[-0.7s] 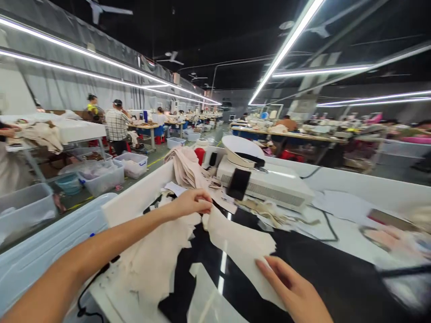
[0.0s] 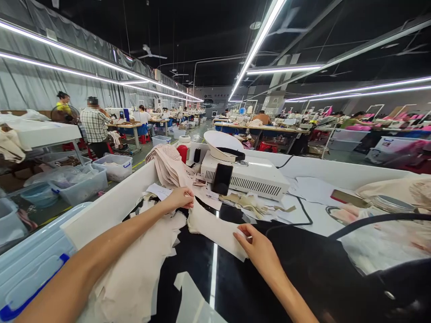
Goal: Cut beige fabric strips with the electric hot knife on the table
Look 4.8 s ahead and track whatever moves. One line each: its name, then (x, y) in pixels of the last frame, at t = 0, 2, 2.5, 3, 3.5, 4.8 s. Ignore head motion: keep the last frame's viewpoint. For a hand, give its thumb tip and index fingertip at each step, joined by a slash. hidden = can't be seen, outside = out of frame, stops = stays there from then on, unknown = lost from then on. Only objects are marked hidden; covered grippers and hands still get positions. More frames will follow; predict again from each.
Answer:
beige fabric piece: (195, 303) (210, 258) (219, 231) (218, 231) (220, 232) (223, 232)
left hand: (199, 197)/(196, 197) (183, 220)/(179, 218) (202, 197)/(195, 199) (201, 200)/(198, 202) (209, 221)/(212, 217) (162, 205)/(164, 208)
right hand: (236, 232)/(237, 235) (230, 261)/(244, 274) (236, 236)/(246, 246) (239, 235)/(241, 237) (238, 234)/(239, 234) (218, 274)/(212, 251)

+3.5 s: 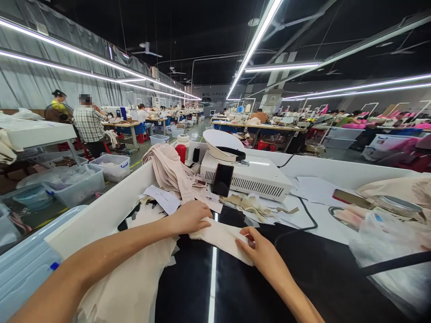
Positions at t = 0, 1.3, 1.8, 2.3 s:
left hand: (210, 225)/(212, 221) (159, 209)/(162, 212) (147, 230)/(140, 234) (165, 240)/(157, 241)
right hand: (240, 238)/(241, 238) (220, 284)/(213, 259) unknown

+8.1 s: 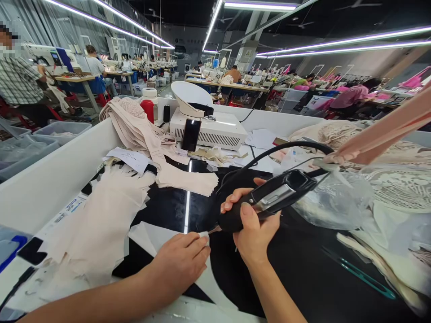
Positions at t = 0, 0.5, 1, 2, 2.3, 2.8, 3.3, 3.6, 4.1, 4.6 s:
black electric hot knife: (268, 200) (267, 199) (270, 201) (265, 199) (261, 197) (258, 201) (259, 200) (269, 201) (318, 231) (346, 264)
sheer beige fabric piece: (183, 251) (181, 252) (180, 252) (179, 252) (180, 253) (180, 253) (180, 253) (180, 254) (180, 242) (176, 240)
left hand: (209, 258)/(210, 248) (207, 260)/(210, 247) (205, 260)/(207, 247) (205, 261)/(208, 247) (205, 261)/(207, 246) (206, 262)/(208, 246) (207, 261)/(209, 246) (206, 263)/(209, 247) (195, 241)/(200, 225) (217, 293)/(219, 279)
right hand: (240, 199)/(255, 183) (237, 200)/(250, 184) (240, 197)/(253, 183) (235, 196)/(250, 185) (232, 196)/(248, 186) (228, 199)/(242, 187) (229, 197)/(243, 186) (240, 197)/(254, 185) (271, 225)/(286, 208) (291, 258)/(302, 232)

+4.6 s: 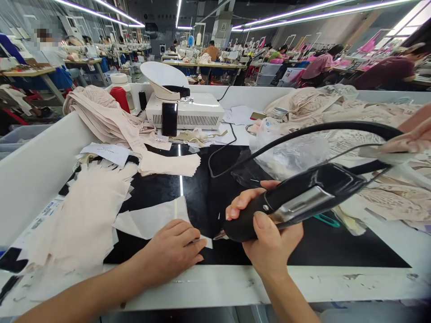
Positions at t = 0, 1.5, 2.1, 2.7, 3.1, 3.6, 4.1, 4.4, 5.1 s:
black electric hot knife: (293, 203) (299, 211) (298, 215) (286, 203) (270, 196) (281, 202) (279, 207) (280, 208) (284, 201)
sheer beige fabric piece: (165, 221) (163, 221) (164, 221) (165, 221) (165, 221) (165, 221) (164, 221) (164, 221) (177, 221)
left hand: (205, 255)/(207, 244) (202, 251)/(206, 243) (196, 241)/(202, 244) (194, 235)/(198, 243) (194, 235)/(198, 243) (193, 235)/(199, 243) (192, 235)/(197, 245) (194, 235)/(198, 243) (181, 219)/(186, 221)
right hand: (252, 208)/(263, 186) (254, 219)/(263, 195) (252, 220)/(263, 197) (247, 208)/(261, 186) (231, 202)/(244, 182) (240, 205)/(256, 186) (237, 215)/(249, 190) (236, 211)/(248, 191) (246, 202)/(258, 186)

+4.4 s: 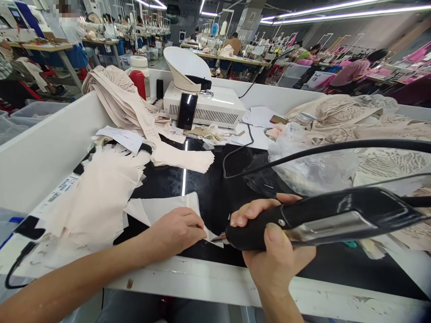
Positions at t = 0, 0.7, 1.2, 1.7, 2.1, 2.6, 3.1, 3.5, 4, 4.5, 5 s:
black electric hot knife: (322, 222) (320, 214) (298, 200) (289, 197) (284, 194) (287, 194) (282, 199) (282, 206) (296, 208) (302, 208) (312, 221)
sheer beige fabric piece: (173, 213) (186, 215) (183, 240) (179, 239) (178, 239) (176, 240) (175, 241) (174, 242) (178, 242) (181, 233) (184, 234)
left hand: (202, 231)/(205, 240) (191, 214)/(195, 216) (186, 220)/(187, 224) (198, 234)/(208, 221) (195, 235)/(205, 222) (193, 234)/(206, 221) (193, 234)/(209, 220) (193, 235)/(212, 217) (192, 226)/(195, 220) (172, 226)/(187, 229) (183, 211)/(191, 213)
right hand: (266, 217)/(279, 198) (273, 209)/(288, 194) (266, 198)/(277, 186) (256, 196)/(267, 187) (252, 194)/(264, 187) (254, 194)/(265, 187) (249, 200)/(261, 185) (251, 207)/(258, 189) (257, 208)/(267, 189) (257, 208)/(269, 188) (261, 220)/(271, 198)

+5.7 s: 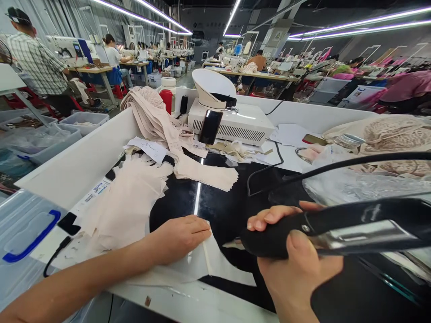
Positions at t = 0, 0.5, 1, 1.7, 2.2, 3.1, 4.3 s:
black electric hot knife: (340, 231) (298, 204) (312, 213) (336, 229) (313, 231) (345, 252) (356, 268)
sheer beige fabric piece: (202, 257) (201, 259) (201, 259) (203, 259) (202, 257) (204, 258) (195, 251)
left hand: (201, 236)/(211, 236) (202, 236)/(211, 236) (199, 236)/(210, 239) (206, 241)/(214, 244) (206, 250)/(214, 251) (203, 251)/(214, 256) (208, 268)/(221, 273)
right hand: (287, 220)/(301, 205) (258, 200)/(273, 188) (264, 207)/(280, 194) (282, 220)/(300, 206) (271, 221)/(286, 207) (291, 240)/(309, 224) (294, 252)/(310, 234)

